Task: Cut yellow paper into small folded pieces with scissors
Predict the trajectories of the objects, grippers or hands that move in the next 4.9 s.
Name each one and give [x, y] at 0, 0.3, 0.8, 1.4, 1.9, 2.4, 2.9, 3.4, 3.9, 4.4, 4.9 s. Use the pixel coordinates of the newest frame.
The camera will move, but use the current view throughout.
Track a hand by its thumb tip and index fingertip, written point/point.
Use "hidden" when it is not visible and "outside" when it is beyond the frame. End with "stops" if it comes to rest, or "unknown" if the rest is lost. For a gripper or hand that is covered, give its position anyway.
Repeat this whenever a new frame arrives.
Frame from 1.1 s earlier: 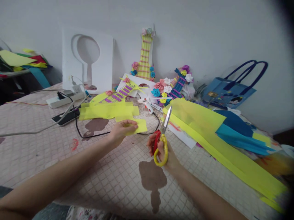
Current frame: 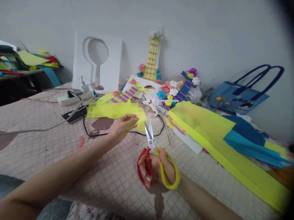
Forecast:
red and yellow scissors: [153, 150] [153, 150] [154, 149] [155, 148] [155, 147] [155, 147] [156, 147] [156, 147] [157, 147] stops
left hand: [139, 119]/[136, 118] [138, 119]/[135, 117] [140, 121]/[137, 119] [141, 123]/[138, 120] [142, 123]/[138, 119] [141, 123]/[138, 118] [143, 125]/[140, 119] [143, 125]/[140, 119] [143, 126]/[141, 119] [145, 129]/[143, 122] [144, 128]/[143, 121]
right hand: [164, 148]/[142, 163] [165, 148]/[142, 164] [165, 147]/[142, 163] [165, 146]/[145, 161] [166, 146]/[150, 163] [166, 147]/[152, 164] [167, 146]/[148, 163] [168, 146]/[152, 163] [170, 146]/[151, 164] [170, 145]/[154, 162] [171, 146]/[154, 165]

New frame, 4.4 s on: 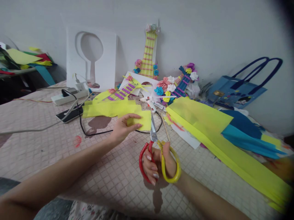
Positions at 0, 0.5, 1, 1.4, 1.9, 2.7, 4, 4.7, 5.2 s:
red and yellow scissors: [155, 142] [155, 144] [156, 142] [156, 142] [157, 141] [163, 134] [162, 134] stops
small folded yellow paper: [141, 120] [141, 120] [143, 122] [144, 122] [143, 122] [139, 122] [135, 121] stops
left hand: [142, 126]/[140, 119] [141, 126]/[139, 118] [142, 129]/[142, 120] [142, 128]/[143, 121] [143, 128]/[143, 121] [135, 123]/[141, 114] [124, 119]/[122, 112] [125, 115]/[125, 111] [118, 110]/[119, 105]
right hand: [167, 141]/[151, 159] [169, 142]/[151, 162] [169, 141]/[152, 160] [170, 141]/[153, 159] [169, 141]/[155, 158] [174, 134]/[159, 146] [172, 135]/[157, 147] stops

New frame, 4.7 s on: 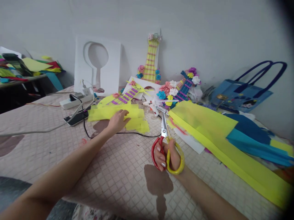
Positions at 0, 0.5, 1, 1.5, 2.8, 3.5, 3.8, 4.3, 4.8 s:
red and yellow scissors: [165, 138] [164, 138] [165, 137] [176, 135] [182, 132] [185, 131] [184, 131] [182, 130] [182, 131]
yellow paper strip: [116, 112] [116, 112] [125, 108] [152, 135] [153, 148] [162, 138] [160, 139] [159, 139] [157, 139]
left hand: [128, 118]/[128, 114] [122, 114]/[123, 109] [124, 106]/[122, 107] [152, 134]/[147, 135] [151, 145]/[154, 139] [151, 150]/[153, 149] [152, 151]/[155, 148] [151, 149]/[149, 146] [153, 145]/[151, 145]
right hand: [174, 139]/[160, 150] [173, 139]/[159, 151] [167, 142]/[158, 148] [163, 140]/[165, 142] [167, 137]/[170, 138] [171, 135]/[174, 135] [170, 135]/[173, 135] [168, 136]/[171, 136] [167, 137]/[170, 136]

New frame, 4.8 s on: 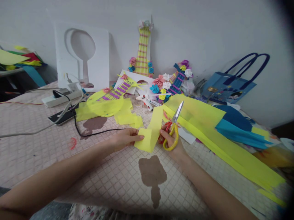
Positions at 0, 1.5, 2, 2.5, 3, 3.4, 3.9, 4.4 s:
red and yellow scissors: [174, 124] [162, 130] [162, 130] [162, 130] stops
yellow paper strip: [149, 134] [146, 135] stops
left hand: [146, 139]/[144, 140] [145, 143]/[143, 133] [146, 144]/[147, 138] [147, 141]/[146, 140] [147, 140]/[147, 141] [147, 141]/[146, 142] [146, 150]/[149, 144] [148, 144]/[149, 139]
right hand: [160, 130]/[163, 130] [150, 140]/[155, 139] [150, 139]/[155, 139] [149, 140]/[155, 138] [149, 140]/[155, 138] [150, 139]/[155, 138] [152, 137]/[157, 135] [152, 138]/[157, 136]

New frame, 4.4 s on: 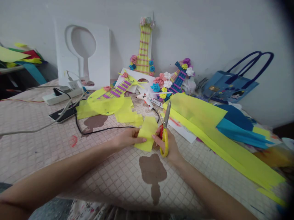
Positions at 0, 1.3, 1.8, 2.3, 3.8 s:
red and yellow scissors: [164, 127] [170, 124] [166, 127] stops
left hand: [148, 142]/[150, 137] [147, 142]/[147, 142] [148, 141]/[146, 141] [147, 139]/[143, 140] [147, 134]/[142, 133]
right hand: [152, 136]/[158, 134] [158, 129]/[163, 132] [155, 133]/[160, 134] [152, 137]/[158, 135] [153, 134]/[158, 133]

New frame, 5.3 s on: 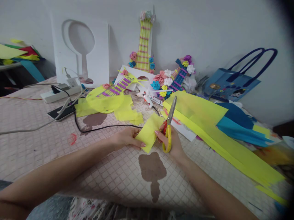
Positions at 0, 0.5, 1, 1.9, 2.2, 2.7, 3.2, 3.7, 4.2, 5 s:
red and yellow scissors: [169, 123] [170, 123] [163, 127] [163, 127] [164, 127] [167, 124] [170, 123] [172, 122] [174, 122] [178, 121]
yellow paper strip: [149, 133] [150, 132] [146, 135] [145, 135] [146, 135] [149, 134] [150, 133] [150, 132] [150, 131] [153, 128]
left hand: [146, 147]/[149, 139] [146, 150]/[149, 142] [147, 135]/[143, 136] [146, 134]/[140, 134] [147, 135]/[144, 134] [147, 145]/[149, 139] [147, 147]/[148, 140] [149, 147]/[150, 139] [152, 150]/[150, 144] [148, 134]/[151, 143]
right hand: [155, 131]/[162, 130] [156, 130]/[162, 129] [151, 136]/[157, 134] [151, 136]/[157, 132] [152, 135]/[158, 133] [155, 131]/[161, 130] [157, 130]/[163, 128] [158, 129]/[164, 127] [159, 128]/[164, 127] [163, 126]/[168, 125]

